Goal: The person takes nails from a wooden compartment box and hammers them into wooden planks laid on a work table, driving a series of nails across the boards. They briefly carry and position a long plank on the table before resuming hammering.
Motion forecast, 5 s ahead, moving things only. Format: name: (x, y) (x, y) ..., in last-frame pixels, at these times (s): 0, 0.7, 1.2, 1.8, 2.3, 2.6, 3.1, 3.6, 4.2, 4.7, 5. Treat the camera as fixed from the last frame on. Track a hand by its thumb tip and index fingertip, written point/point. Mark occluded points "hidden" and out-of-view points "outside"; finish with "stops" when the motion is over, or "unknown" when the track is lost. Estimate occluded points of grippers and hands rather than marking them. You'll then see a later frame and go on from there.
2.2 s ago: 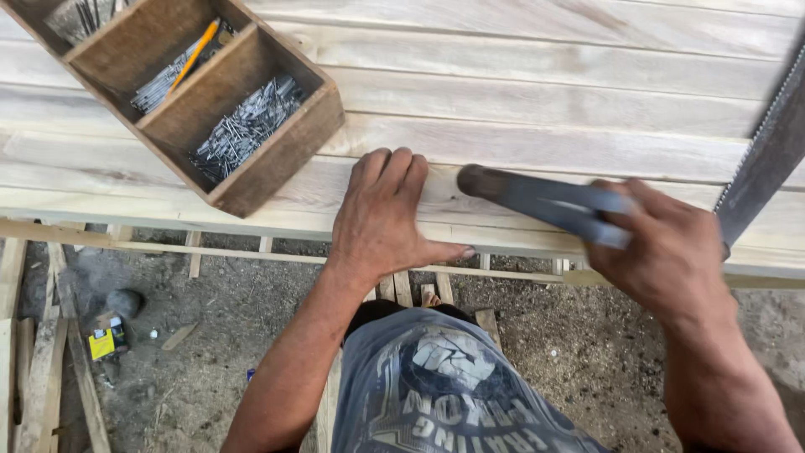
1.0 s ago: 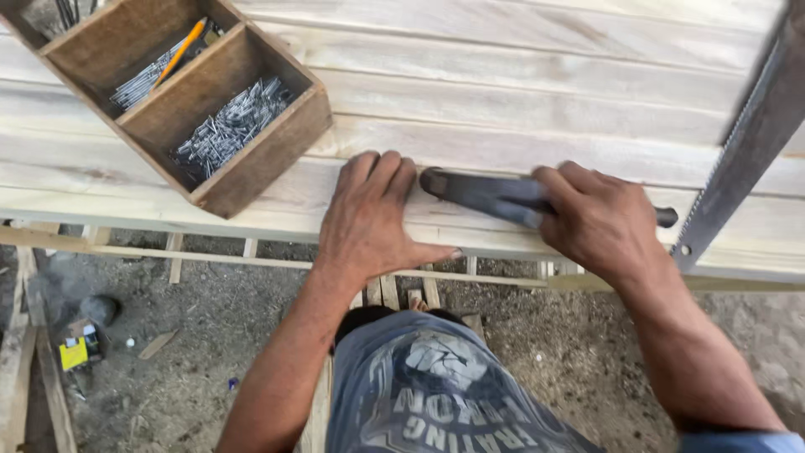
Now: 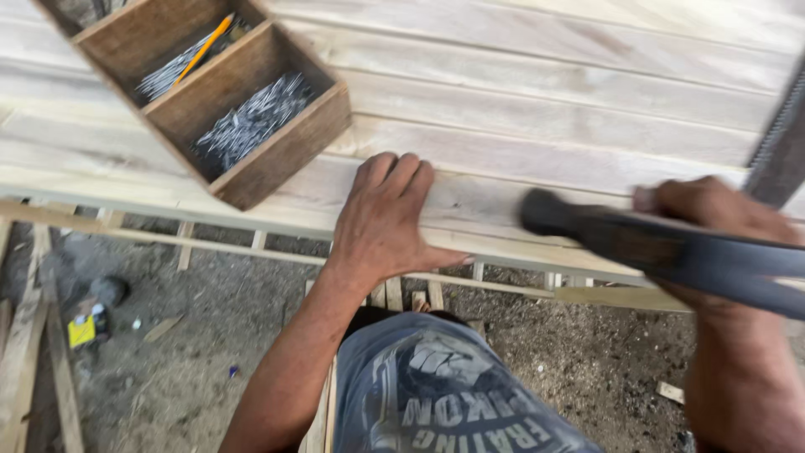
claw hammer: (673, 249) (556, 231) (516, 247) (598, 304) (508, 248) (500, 247) (509, 248) (452, 150) (409, 132) (447, 106) (509, 92)
left hand: (465, 268)/(425, 175) (463, 269)/(424, 176) (467, 268)/(432, 181) (472, 274)/(434, 186) (475, 275)/(438, 185) (475, 273)/(437, 187) (479, 272)/(442, 188) (344, 166)/(340, 158) (262, 148)/(267, 146) (353, 114)/(345, 100) (419, 90)/(408, 90)
right hand: (616, 186)/(622, 186) (571, 250)/(586, 228) (514, 303)/(523, 276) (544, 312)/(539, 287) (507, 284)/(513, 288) (504, 295)/(518, 285) (505, 285)/(512, 278) (461, 210)/(485, 216) (411, 190)/(434, 194) (449, 158)/(470, 163) (516, 145)/(521, 146)

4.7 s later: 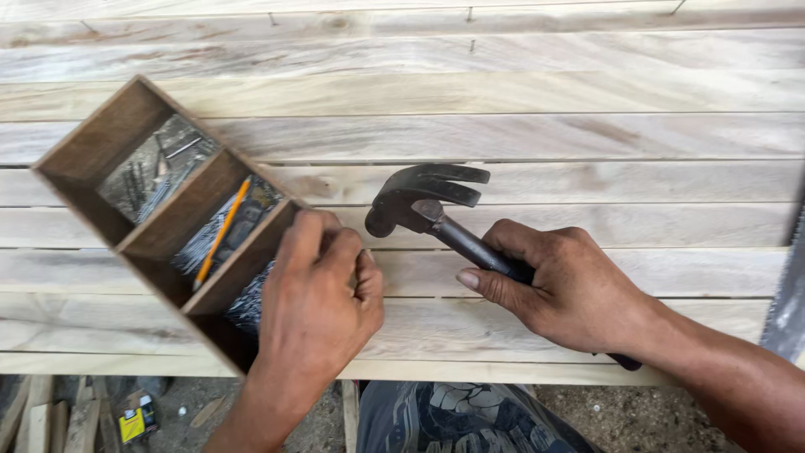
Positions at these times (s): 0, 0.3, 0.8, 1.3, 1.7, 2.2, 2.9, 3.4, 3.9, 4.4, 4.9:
claw hammer: (455, 233) (513, 208) (577, 142) (542, 119) (555, 120) (568, 132) (546, 152) (565, 136) (576, 110) (535, 88) (585, 83)
steel nail: hidden (430, 205) (499, 213) (500, 168) (476, 135) (480, 131) (476, 150) (476, 151) (477, 145) (477, 139) (478, 132)
steel nail: hidden hidden hidden hidden hidden hidden hidden hidden hidden (502, 91) (469, 76)
left hand: (368, 264)/(359, 256) (426, 223)/(416, 227) (495, 224)/(492, 228) (504, 177)/(498, 177) (474, 140)/(475, 126) (477, 139)/(480, 135) (477, 150)/(473, 153) (473, 156)/(464, 163) (480, 152)/(484, 133) (493, 118)/(497, 115) (465, 87)/(468, 83)
right hand: (466, 287)/(487, 282) (528, 262)/(534, 254) (549, 211)/(545, 203) (517, 168)/(525, 182) (543, 161)/(565, 176) (583, 172)/(611, 174) (578, 187)/(595, 188) (587, 175)/(605, 185) (558, 158)/(576, 171) (512, 99)/(512, 118) (571, 121)/(591, 118)

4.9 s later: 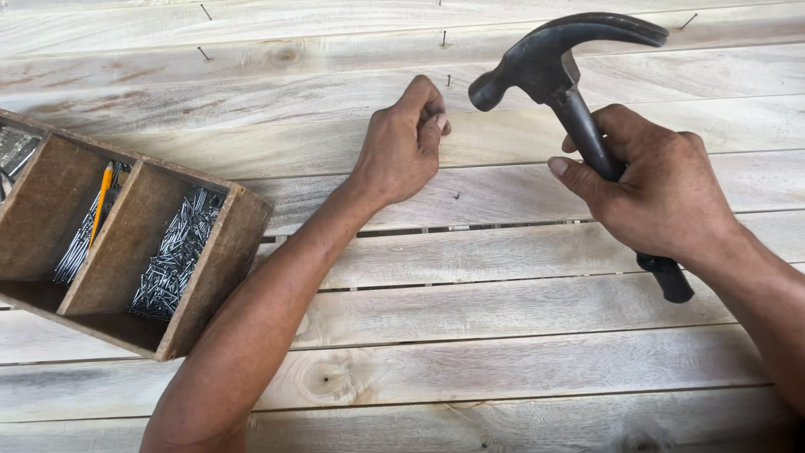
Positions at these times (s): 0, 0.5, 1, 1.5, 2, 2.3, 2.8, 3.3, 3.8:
claw hammer: (579, 123) (551, 122) (534, 116) (567, 86) (499, 166) (503, 222) (428, 289) (441, 270) (420, 286)
steel nail: (444, 117) (454, 128) (453, 133) stops
left hand: (441, 121)/(444, 118) (455, 132)/(453, 136) (454, 139)/(455, 138) (452, 138)/(452, 141) (430, 156)/(444, 140) (362, 250)/(365, 231) (183, 256)/(180, 237) (220, 206)/(222, 206) (258, 221)/(236, 225)
right hand: (563, 168)/(587, 162) (554, 174)/(584, 156) (571, 164)/(581, 155) (579, 141)/(601, 145) (519, 214)/(528, 208) (503, 277)/(523, 270) (426, 347)/(454, 357) (423, 310)/(444, 311) (407, 331)/(426, 324)

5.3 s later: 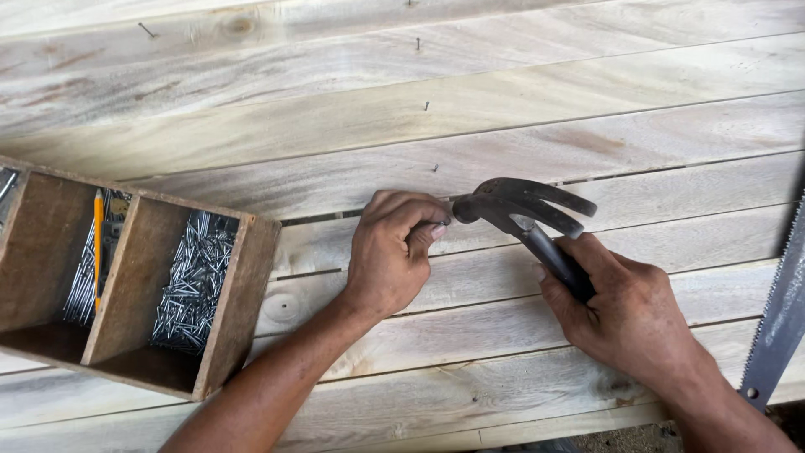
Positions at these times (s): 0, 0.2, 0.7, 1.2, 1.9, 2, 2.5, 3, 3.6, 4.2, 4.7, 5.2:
claw hammer: (535, 237) (561, 224) (542, 244) (575, 234) (470, 273) (449, 272) (354, 315) (361, 301) (362, 298) (500, 277) (545, 281) (569, 304)
steel nail: hidden hidden hidden hidden hidden hidden hidden hidden (193, 238) (375, 258) (453, 253) (432, 264)
left hand: (441, 228)/(444, 220) (445, 229)/(448, 225) (440, 227)/(446, 219) (443, 223)/(444, 221) (244, 244)/(242, 233) (203, 265)/(194, 272) (206, 252)/(210, 248) (218, 254)/(201, 259) (189, 245)/(186, 235) (377, 274)/(380, 263) (448, 264)/(451, 256) (443, 270)/(442, 274)
right hand: (550, 277)/(561, 266) (565, 270)/(578, 260) (575, 291)/(576, 265) (583, 277)/(588, 250) (479, 316)/(495, 293) (464, 319)/(486, 296) (368, 362)/(386, 334) (379, 347)/(394, 322) (377, 343)/(396, 321) (509, 319)/(526, 313) (560, 329)/(571, 318) (578, 352)/(587, 316)

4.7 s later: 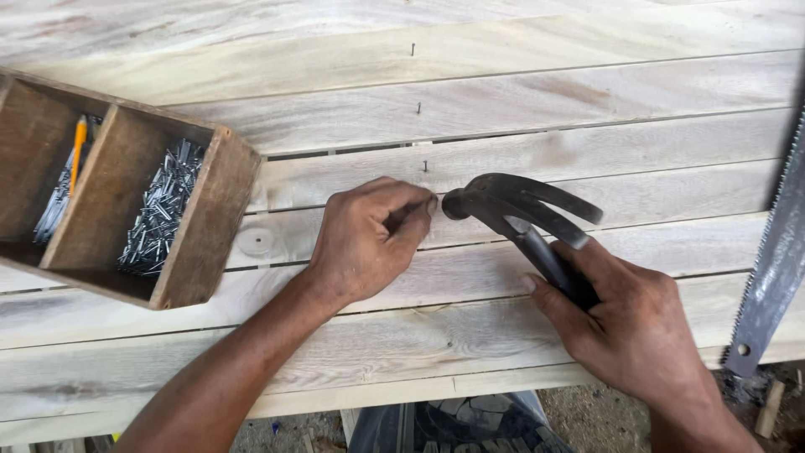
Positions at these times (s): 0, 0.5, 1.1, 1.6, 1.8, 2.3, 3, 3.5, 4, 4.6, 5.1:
claw hammer: (528, 237) (554, 269) (558, 243) (554, 255) (530, 250) (597, 243) (501, 245) (437, 214) (345, 195) (451, 207) (555, 271)
steel nail: (433, 199) (412, 212) (443, 238) (437, 229) (437, 227) (444, 224) hidden hidden hidden hidden (435, 219)
steel nail: hidden hidden hidden hidden hidden hidden hidden hidden hidden (251, 252) (436, 273)
left hand: (427, 209)/(431, 203) (423, 218)/(421, 221) (435, 247)/(444, 236) (435, 235)/(438, 225) (431, 232)/(438, 224) (439, 231)/(438, 229) (328, 243)/(332, 202) (185, 216)/(194, 223) (183, 213)/(198, 200) (294, 224)/(309, 217) (440, 273)/(443, 271)
right hand: (543, 285)/(555, 275) (563, 316)/(573, 281) (566, 265)/(578, 243) (570, 289)/(584, 256) (572, 297)/(578, 261) (592, 288)/(619, 252) (518, 277)/(528, 255) (451, 247)/(455, 203) (369, 243)/(397, 220) (462, 253)/(492, 227) (564, 312)/(589, 291)

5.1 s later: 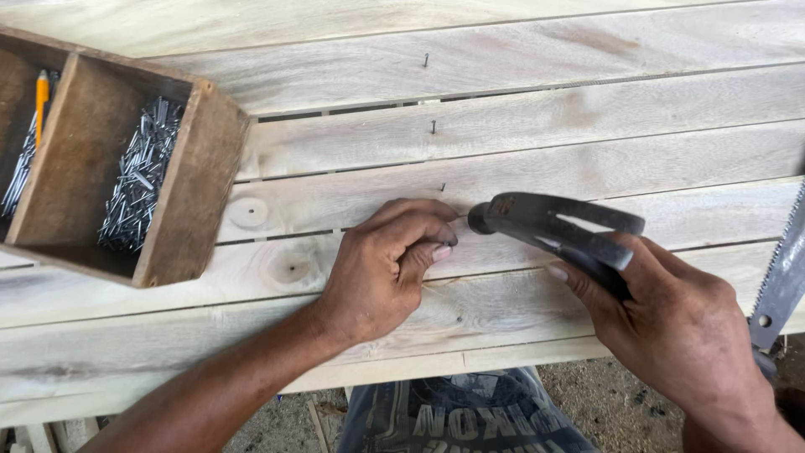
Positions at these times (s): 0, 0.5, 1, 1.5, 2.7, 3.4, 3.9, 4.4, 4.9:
claw hammer: (566, 239) (569, 256) (587, 254) (564, 278) (525, 247) (306, 239) (208, 227) (219, 227) (227, 230)
wooden compartment box: (48, 151) (48, 151) (48, 151) (48, 151) (48, 151) outside outside stops
steel nail: (447, 243) (450, 240) (449, 241) (446, 244) hidden hidden (408, 248) stops
left hand: (446, 243)/(449, 240) (445, 257)/(451, 253) (445, 260)/(456, 252) (434, 260)/(455, 245) (419, 245)/(433, 222) (175, 186)/(169, 173) (91, 153)/(85, 137) (75, 143)/(60, 139) (43, 127)/(42, 118)
right hand: (575, 281)/(601, 259) (582, 299)/(592, 251) (572, 286)/(584, 250) (608, 330)/(610, 290) (541, 284)/(554, 255) (325, 276)/(351, 262) (203, 267)/(247, 259) (225, 267)/(247, 223) (231, 262)/(252, 211)

